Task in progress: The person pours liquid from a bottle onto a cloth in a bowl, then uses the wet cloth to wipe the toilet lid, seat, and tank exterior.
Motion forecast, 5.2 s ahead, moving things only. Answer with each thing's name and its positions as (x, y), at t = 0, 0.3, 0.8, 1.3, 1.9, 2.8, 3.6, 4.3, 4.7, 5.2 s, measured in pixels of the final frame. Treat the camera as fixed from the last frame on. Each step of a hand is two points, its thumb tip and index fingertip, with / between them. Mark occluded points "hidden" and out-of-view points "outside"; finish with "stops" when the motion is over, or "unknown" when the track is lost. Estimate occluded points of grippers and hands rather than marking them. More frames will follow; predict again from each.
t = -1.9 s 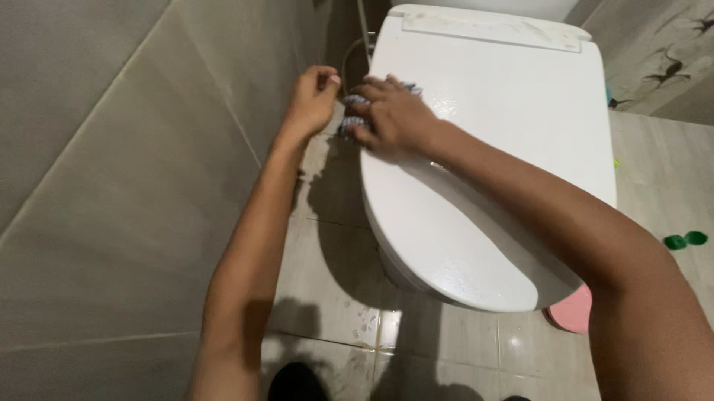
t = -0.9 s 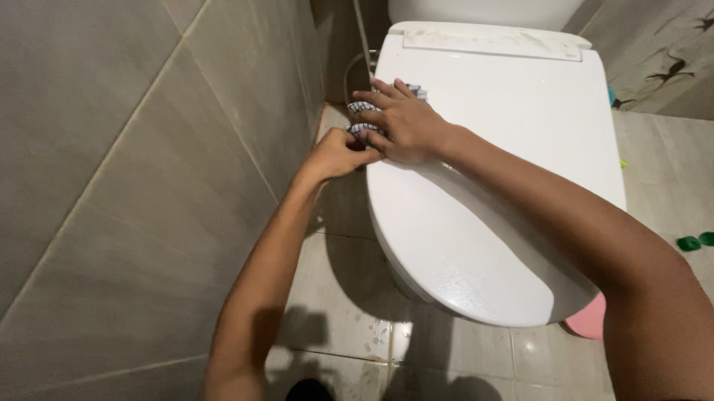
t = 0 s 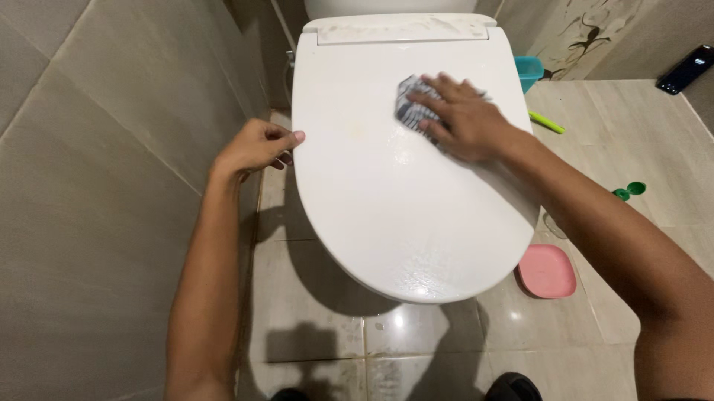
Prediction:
black-and-white checkered cloth: (430, 104) (424, 224) (508, 155) (477, 185) (452, 232) (380, 41) (341, 27) (449, 12) (307, 47) (457, 13)
right hand: (415, 133)/(405, 97) (429, 267)/(392, 238) (502, 181)/(491, 145) (477, 214)/(459, 175) (453, 266)/(426, 235) (358, 64)/(355, 26) (324, 43)/(326, 16) (442, 21)/(442, 4) (304, 66)/(295, 41) (460, 21)/(463, 1)

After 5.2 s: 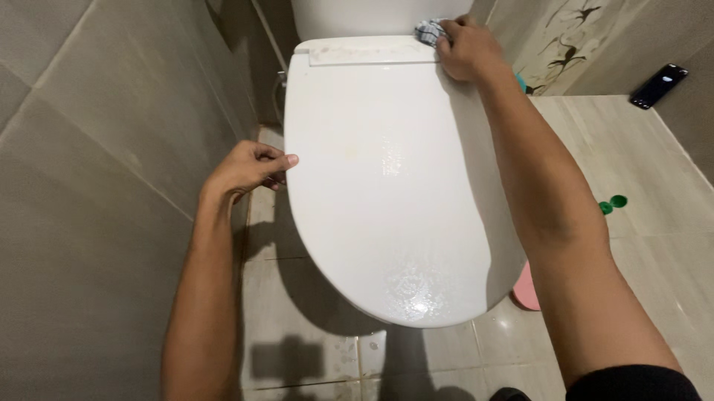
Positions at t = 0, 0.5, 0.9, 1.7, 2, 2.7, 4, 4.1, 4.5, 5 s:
black-and-white checkered cloth: (440, 32) (470, 73) (516, 191) (493, 131) (509, 232) (421, 309) (478, 168) (477, 182) (467, 167) (473, 81)
left hand: (295, 161)/(287, 167) (289, 161)/(279, 165) (291, 157)/(260, 118) (322, 138)/(280, 101) (326, 139)/(281, 98) (321, 136)/(279, 95) (306, 96)/(266, 86) (305, 89)/(266, 77) (303, 54)/(280, 53) (319, 82)/(300, 96)
right hand: (442, 40)/(444, 21) (475, 93)/(474, 64) (523, 217)/(511, 187) (494, 147)/(497, 124) (508, 251)/(509, 225) (417, 354)/(414, 342) (495, 192)/(478, 166) (497, 203)/(476, 179) (474, 174)/(462, 157) (494, 56)/(472, 62)

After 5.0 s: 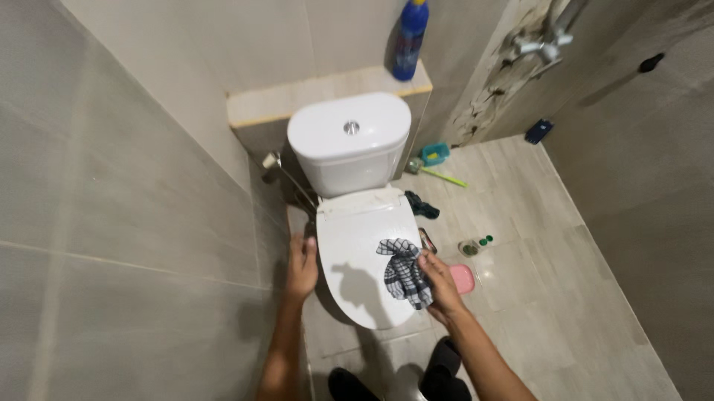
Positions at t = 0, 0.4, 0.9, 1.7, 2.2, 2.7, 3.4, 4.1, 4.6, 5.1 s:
black-and-white checkered cloth: (406, 273) (415, 218) (422, 136) (316, 104) (429, 85) (386, 84) (433, 119) (437, 168) (412, 187) (389, 205)
left hand: (311, 239)/(298, 232) (304, 206)/(293, 201) (294, 149)/(271, 133) (305, 127)/(281, 110) (298, 132)/(280, 112) (301, 135)/(282, 114) (291, 137)/(274, 115) (291, 138)/(271, 113) (296, 132)/(276, 111) (297, 128)/(277, 106)
right hand: (419, 258)/(409, 252) (424, 202)/(421, 192) (416, 139)/(426, 124) (312, 133)/(303, 109) (425, 101)/(428, 80) (386, 98)/(384, 82) (442, 111)/(427, 110) (442, 165)/(434, 158) (416, 171)/(402, 172) (402, 180)/(382, 176)

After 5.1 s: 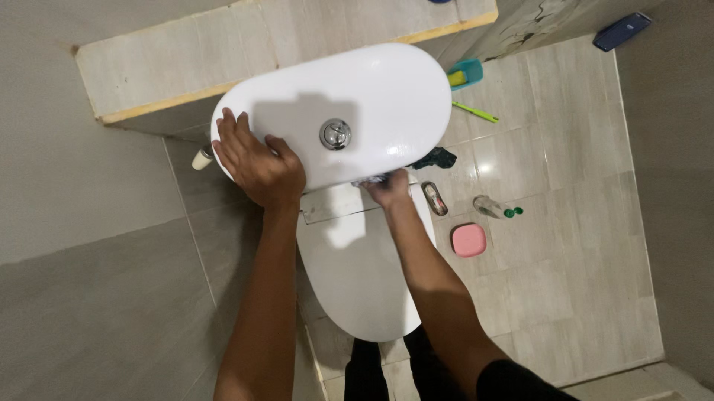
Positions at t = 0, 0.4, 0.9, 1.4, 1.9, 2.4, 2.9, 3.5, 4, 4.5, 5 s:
black-and-white checkered cloth: (377, 179) (383, 175) (373, 176) (394, 166) (409, 153) (417, 140) (388, 160) (373, 175) (339, 172) (306, 147) (416, 95)
left hand: (268, 140)/(241, 116) (266, 134)/(237, 112) (269, 133)/(241, 108) (262, 131)/(237, 106) (256, 118)/(229, 88) (264, 82)/(231, 49) (249, 90)/(235, 49) (233, 107)/(240, 84) (229, 108)/(241, 87) (231, 109)/(244, 89) (222, 104)/(237, 83)
right hand: (390, 153)/(370, 146) (401, 165)/(387, 145) (392, 163)/(377, 146) (407, 157)/(397, 144) (403, 157)/(425, 144) (404, 159)/(427, 143) (386, 167)/(378, 170) (368, 180)/(360, 180) (335, 173)/(318, 177) (288, 167)/(285, 138) (402, 113)/(422, 74)

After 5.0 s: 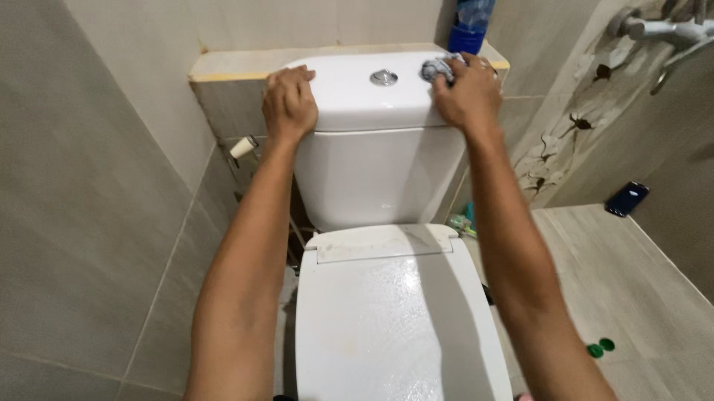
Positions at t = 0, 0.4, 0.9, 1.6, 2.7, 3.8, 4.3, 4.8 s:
black-and-white checkered cloth: (448, 69) (381, 174) (359, 146) (444, 124) (435, 206) (422, 119) (389, 214) (428, 211)
left hand: (301, 80)/(313, 78) (302, 79)/(314, 78) (297, 81)/(310, 79) (298, 81)/(312, 78) (297, 77)/(301, 89) (298, 86)/(312, 83) (305, 80)/(307, 87) unknown
right hand: (440, 80)/(450, 59) (377, 196)/(365, 180) (359, 163)/(338, 150) (435, 148)/(440, 123) (447, 225)/(429, 222) (405, 152)/(408, 127) (406, 228)/(390, 212) (440, 203)/(436, 185)

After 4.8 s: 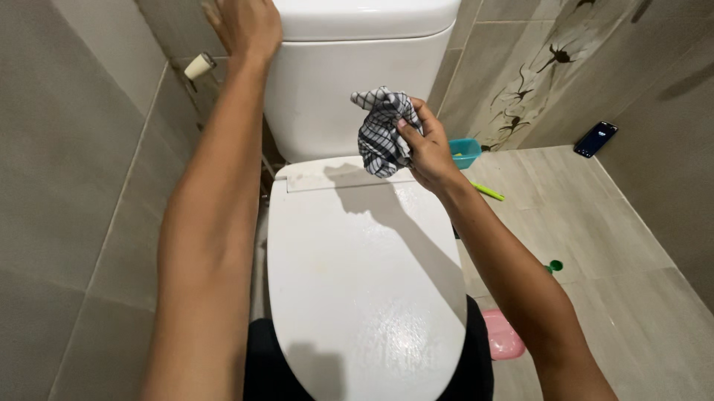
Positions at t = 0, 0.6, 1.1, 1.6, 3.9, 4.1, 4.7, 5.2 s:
black-and-white checkered cloth: (386, 131) (295, 166) (245, 32) (239, 72) (330, 99) (311, 134) (239, 22) (364, 132)
right hand: (397, 121)/(394, 103) (375, 79)/(384, 51) outside outside outside outside outside outside/(390, 2)

